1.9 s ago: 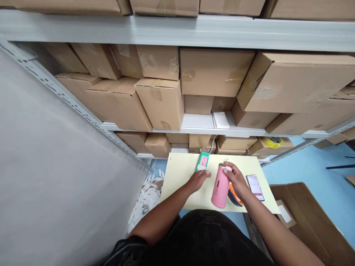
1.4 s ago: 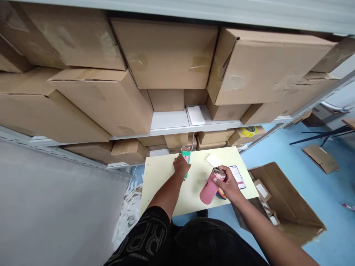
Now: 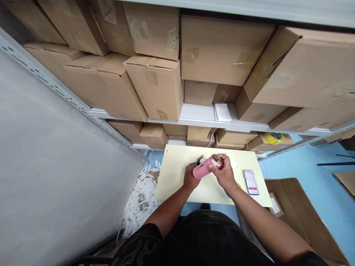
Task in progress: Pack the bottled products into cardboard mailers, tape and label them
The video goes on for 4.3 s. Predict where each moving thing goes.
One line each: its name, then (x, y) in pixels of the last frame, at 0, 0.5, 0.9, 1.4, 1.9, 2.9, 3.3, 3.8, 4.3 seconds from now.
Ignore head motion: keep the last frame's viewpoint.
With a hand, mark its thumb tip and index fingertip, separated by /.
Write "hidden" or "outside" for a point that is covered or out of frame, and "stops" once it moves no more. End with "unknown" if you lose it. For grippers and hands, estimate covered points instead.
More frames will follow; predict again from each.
pink bottle: (206, 167) (208, 160) (205, 164) (205, 167) hidden hidden hidden hidden hidden
green and white product box: (198, 167) (199, 168) (202, 168) (204, 168) (204, 170) stops
left hand: (200, 174)/(200, 164) (199, 175)/(196, 164) (201, 176)/(198, 167) (202, 177)/(199, 167) (200, 171)/(202, 168) (201, 177)/(201, 173) (199, 176)/(202, 175) (201, 179)/(201, 182) (198, 183)/(194, 171)
right hand: (210, 165)/(218, 156) (207, 161)/(216, 150) (203, 167)/(208, 158) (205, 172)/(208, 160) (207, 177)/(205, 171) (211, 176)/(209, 175) (209, 175)/(207, 172) (209, 180)/(206, 176) (212, 181)/(210, 171)

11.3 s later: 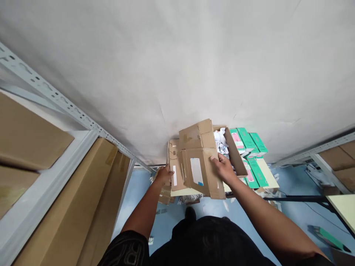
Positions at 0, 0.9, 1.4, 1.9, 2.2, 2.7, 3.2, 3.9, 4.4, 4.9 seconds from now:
brown cardboard mailer: (201, 160) outside outside outside outside outside outside outside outside outside
right hand: (212, 157)/(209, 156) outside outside outside outside outside outside outside outside outside

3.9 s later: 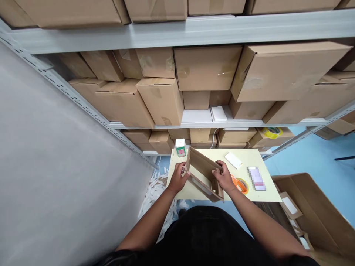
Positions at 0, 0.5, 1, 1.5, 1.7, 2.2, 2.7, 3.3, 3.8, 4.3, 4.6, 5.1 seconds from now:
orange and blue tape dispenser: (240, 185) (240, 185) (240, 185) (240, 185) (240, 185) (240, 185) (240, 185) (240, 185) (236, 184) (236, 184) (236, 184) (232, 173)
left hand: (188, 172)/(187, 162) (190, 170)/(193, 163) (192, 176)/(194, 170) (186, 177)/(189, 176) (181, 183)/(187, 176) (190, 179)/(184, 165) (192, 173)/(192, 173) (188, 173)/(186, 168) (188, 172)/(184, 164) (188, 172)/(184, 164) (188, 173)/(185, 163) (192, 178)/(196, 176)
right hand: (213, 170)/(217, 162) (215, 164)/(219, 153) (219, 181)/(222, 168) (217, 173)/(219, 167) (219, 174)/(221, 169) (220, 177)/(221, 169) (218, 177)/(222, 169) (221, 173)/(220, 174) (234, 186)/(238, 184) (235, 189)/(237, 189) (235, 189)/(237, 189) (234, 171)/(234, 177)

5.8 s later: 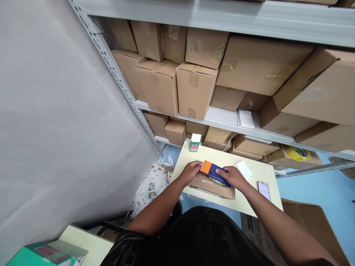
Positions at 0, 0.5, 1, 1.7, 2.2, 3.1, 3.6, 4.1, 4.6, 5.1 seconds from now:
brown cardboard mailer: (212, 183) (212, 183) (212, 183) (212, 183) (212, 183) (212, 183) (214, 178) stops
orange and blue tape dispenser: (215, 174) (215, 172) (215, 170) (215, 169) (217, 169) (221, 174) (220, 173) (221, 172) (224, 172) (254, 183)
left hand: (204, 164)/(204, 168) (203, 160)/(202, 165) (203, 160)/(203, 164) (204, 160)/(205, 163) (204, 159)/(205, 162) (190, 164)/(188, 167) (195, 167)/(193, 165) (210, 189)/(209, 164) (207, 188)/(208, 164) (206, 188)/(208, 163)
right hand: (215, 171)/(222, 178) (214, 168)/(222, 176) (214, 167)/(223, 175) (216, 166)/(224, 174) (217, 167)/(223, 174) (218, 171)/(226, 178) (219, 171)/(224, 175) (217, 170)/(226, 175) (219, 169)/(228, 174) (251, 178)/(262, 189)

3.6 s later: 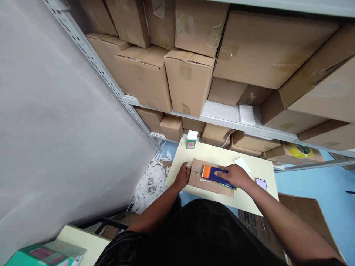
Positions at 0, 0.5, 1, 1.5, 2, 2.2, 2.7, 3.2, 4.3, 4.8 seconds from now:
orange and blue tape dispenser: (217, 176) (218, 175) (220, 175) (252, 186) (262, 192) (252, 190) (250, 200) (242, 189) (246, 192) (246, 192)
left hand: (191, 167)/(189, 165) (206, 192)/(205, 165) (203, 190)/(204, 164) (202, 189)/(205, 164) (201, 189)/(205, 164) (202, 190)/(205, 164) (203, 192)/(205, 165) (202, 182)/(206, 166) unknown
right hand: (215, 173)/(221, 176) (214, 172)/(223, 177) (216, 171)/(225, 176) (250, 181)/(260, 191) (255, 185)/(266, 194) (244, 182)/(255, 190) (242, 187)/(247, 196) (240, 193)/(242, 197) unknown

